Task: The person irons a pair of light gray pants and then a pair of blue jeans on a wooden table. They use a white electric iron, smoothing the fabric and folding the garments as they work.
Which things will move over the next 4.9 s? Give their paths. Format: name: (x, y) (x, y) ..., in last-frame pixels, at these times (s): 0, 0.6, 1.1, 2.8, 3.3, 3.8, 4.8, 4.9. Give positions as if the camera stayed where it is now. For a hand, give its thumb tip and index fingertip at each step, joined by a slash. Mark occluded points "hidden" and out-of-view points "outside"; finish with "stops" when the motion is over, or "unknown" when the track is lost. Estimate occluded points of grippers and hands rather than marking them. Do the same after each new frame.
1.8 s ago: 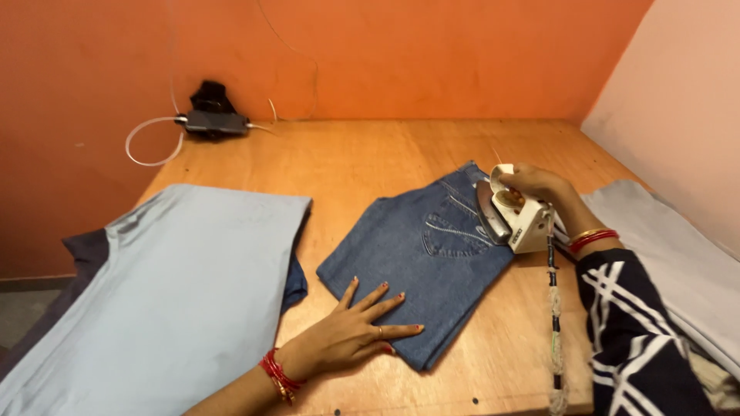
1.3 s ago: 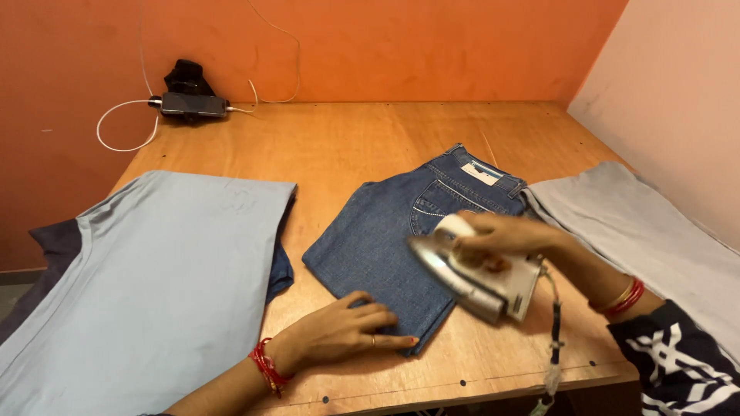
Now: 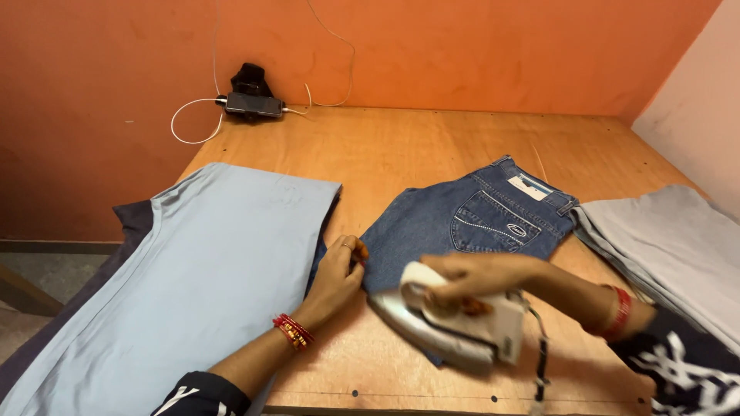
white electric iron: (449, 320) (475, 269) (544, 234) (613, 228) (607, 228) (586, 238) (406, 211) (403, 206)
blue denim jeans: (457, 243) (457, 243) (457, 243) (461, 183) (442, 265) (441, 260) (423, 257) (423, 257)
left hand: (358, 262)/(363, 253) (354, 270)/(369, 255) (404, 330)/(417, 291) outside (465, 160)/(475, 131) (466, 320)/(474, 272) (418, 364)/(451, 345) (418, 368)/(448, 342)
right hand: (430, 296)/(422, 288) (455, 237)/(464, 233) (535, 198)/(540, 210) (645, 196)/(639, 197) (629, 196)/(627, 199) (601, 201)/(598, 201) (388, 179)/(398, 184) (386, 174)/(394, 182)

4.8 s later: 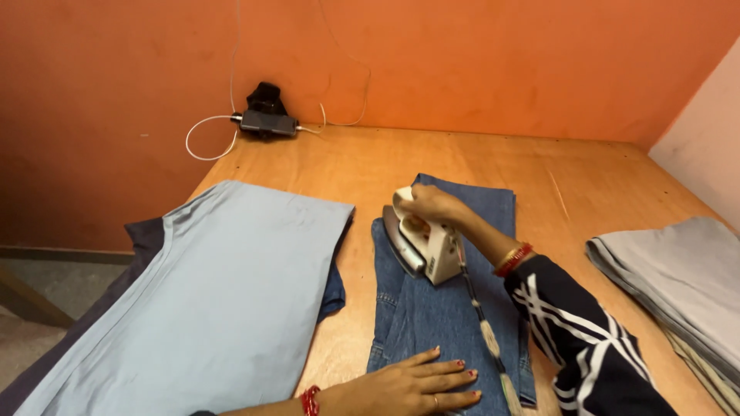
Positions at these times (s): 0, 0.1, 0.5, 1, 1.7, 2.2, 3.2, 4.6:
white electric iron: (423, 239) (419, 234) (463, 284) (419, 257) (468, 290) (435, 227) (405, 255) (390, 247)
left hand: outside/(477, 396) outside/(474, 392) outside/(479, 393) outside/(471, 394) (442, 397)/(464, 364) (440, 398)/(465, 364) (445, 394)/(470, 364) (436, 382)/(450, 355)
right hand: (405, 206)/(414, 211) (403, 201)/(411, 209) (440, 252)/(437, 254) (395, 225)/(404, 225) (444, 253)/(454, 257) (420, 193)/(430, 207) (407, 202)/(407, 216) (376, 201)/(378, 208)

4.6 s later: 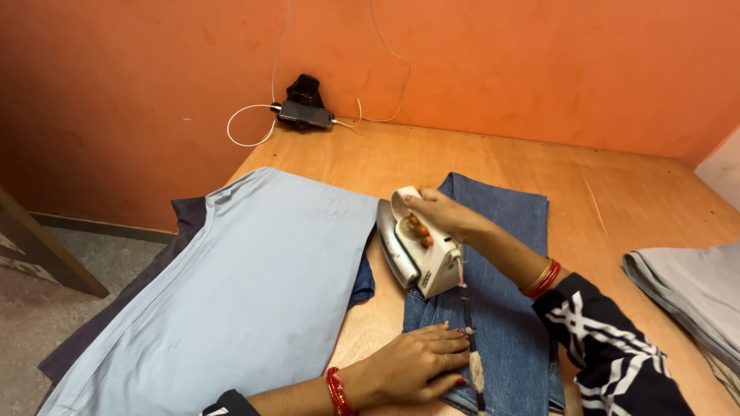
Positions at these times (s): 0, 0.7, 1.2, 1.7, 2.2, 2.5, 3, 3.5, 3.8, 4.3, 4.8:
white electric iron: (419, 245) (502, 277) (505, 210) (510, 219) (564, 296) (527, 264) (484, 223) (526, 288) (563, 339) (584, 247) (620, 336)
blue denim jeans: (483, 291) (483, 291) (483, 291) (483, 291) (483, 291) (483, 291) (483, 291) (483, 291) (483, 291) (490, 304) (490, 271)
left hand: (457, 380)/(472, 356) (458, 379)/(445, 305) (454, 378)/(445, 310) (451, 370)/(444, 307) (447, 367)/(440, 303) (448, 369)/(441, 305) (448, 379)/(471, 348) (444, 409)/(469, 375) (439, 396)/(460, 374) (453, 216)/(461, 217) (505, 103)/(515, 105)
right hand: (409, 199)/(409, 206) (480, 254)/(468, 241) (489, 195)/(493, 186) (501, 205)/(499, 197) (538, 255)/(554, 261) (505, 222)/(523, 230) (474, 183)/(484, 193) (503, 255)/(510, 251) (538, 299)/(545, 289) (582, 207)/(592, 213) (604, 301)/(607, 292)

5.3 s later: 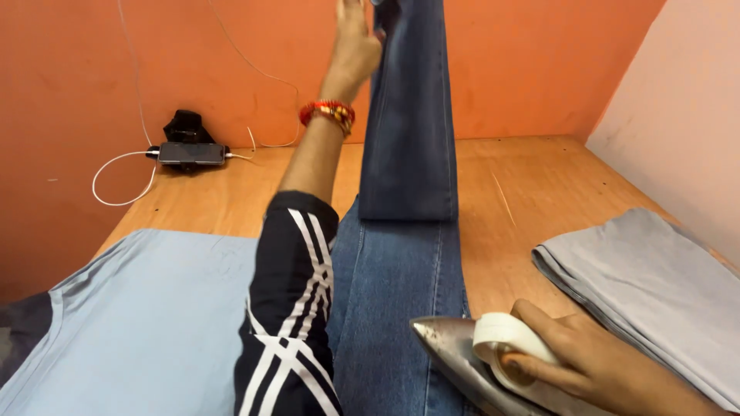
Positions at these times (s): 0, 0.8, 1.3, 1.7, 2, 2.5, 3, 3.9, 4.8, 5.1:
white electric iron: (503, 370) (446, 308) (411, 241) (417, 263) (433, 346) (445, 284) (442, 255) outside (438, 372) (470, 345)
blue denim jeans: (400, 248) (390, 284) stops
left hand: (381, 37)/outside (350, 352)/(346, 326) (346, 385)/(345, 340) (345, 401)/(360, 355) (359, 410)/(377, 367) (359, 408)/(375, 371) (351, 404)/(377, 372) (312, 312)/(320, 317) (307, 299)/(308, 293) (325, 268)/(320, 256)
right hand: (513, 366)/(514, 342) (414, 274)/(434, 271) (386, 211)/(402, 200) (393, 238)/(407, 232) (405, 311)/(420, 302) (427, 254)/(441, 241) (420, 219)/(434, 222) outside/(344, 388) (408, 338)/(419, 323) (443, 303)/(459, 298)

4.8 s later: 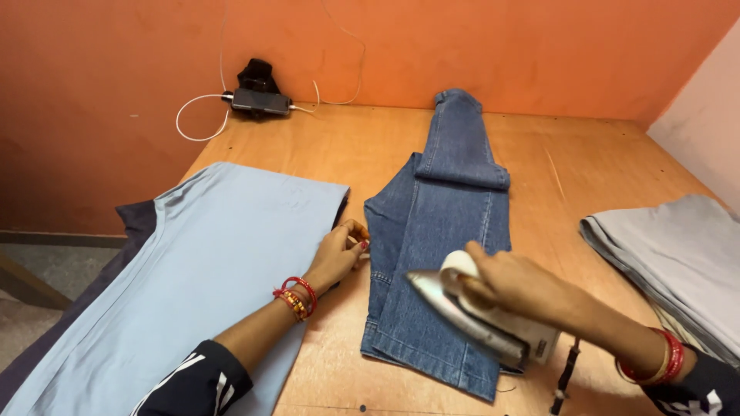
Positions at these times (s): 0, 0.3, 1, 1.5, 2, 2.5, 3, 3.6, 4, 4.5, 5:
white electric iron: (486, 312) (516, 294) (524, 304) (529, 308) (537, 312) (549, 257) (444, 222) (483, 212) (536, 250) (564, 265) (565, 254)
blue denim jeans: (442, 243) (442, 243) (438, 245) (439, 251) (440, 263) (434, 264) (434, 265) (434, 265) (434, 265) (443, 263) (446, 275)
left hand: (366, 242)/(366, 238) (384, 217)/(380, 206) (441, 152)/(417, 142) (441, 144)/(438, 145) (426, 219)/(414, 213) (416, 231)/(410, 223) (411, 243)/(393, 240) (412, 240)/(400, 237) (414, 226)/(400, 219) (440, 171)/(448, 145) (407, 261)/(414, 247)
right hand: (461, 280)/(471, 270) (495, 254)/(509, 254) (506, 277)/(520, 272) (509, 276)/(519, 270) (516, 282)/(522, 273) (534, 219)/(544, 216) (426, 192)/(435, 180) (475, 186)/(484, 174) (514, 215)/(524, 217) (562, 223)/(566, 228) (567, 217)/(573, 222)

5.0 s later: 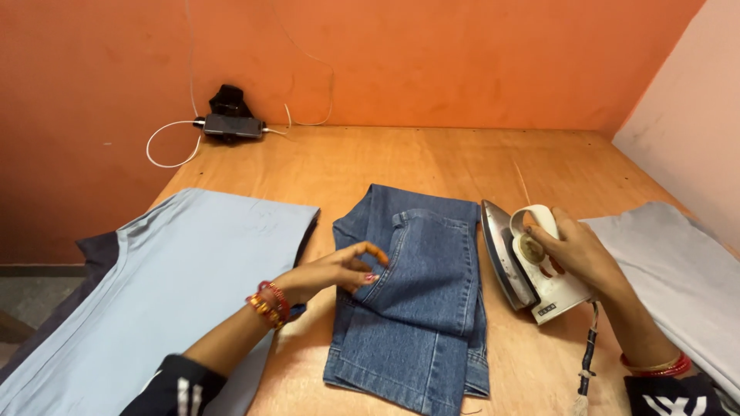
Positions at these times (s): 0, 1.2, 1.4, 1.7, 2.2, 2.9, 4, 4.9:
white electric iron: (533, 263) (469, 288) (457, 284) (451, 238) (434, 267) (492, 275) (530, 241) (536, 235)
blue denim jeans: (409, 295) (409, 299) (409, 297) (409, 297) (409, 297) (409, 297) (410, 316) (403, 298)
left hand: (374, 280)/(384, 264) (406, 196)/(406, 200) (392, 170)/(399, 171) (388, 202)/(388, 201) (353, 277)/(349, 275) (372, 272)/(363, 276) (320, 405)/outside (389, 209)/(369, 206)
right hand: (532, 227)/(539, 231) (439, 256)/(448, 251) (434, 250)/(443, 242) (430, 205)/(445, 192) (413, 237)/(421, 231) (469, 240)/(481, 237) (537, 204)/(542, 206) (541, 203)/(550, 205)

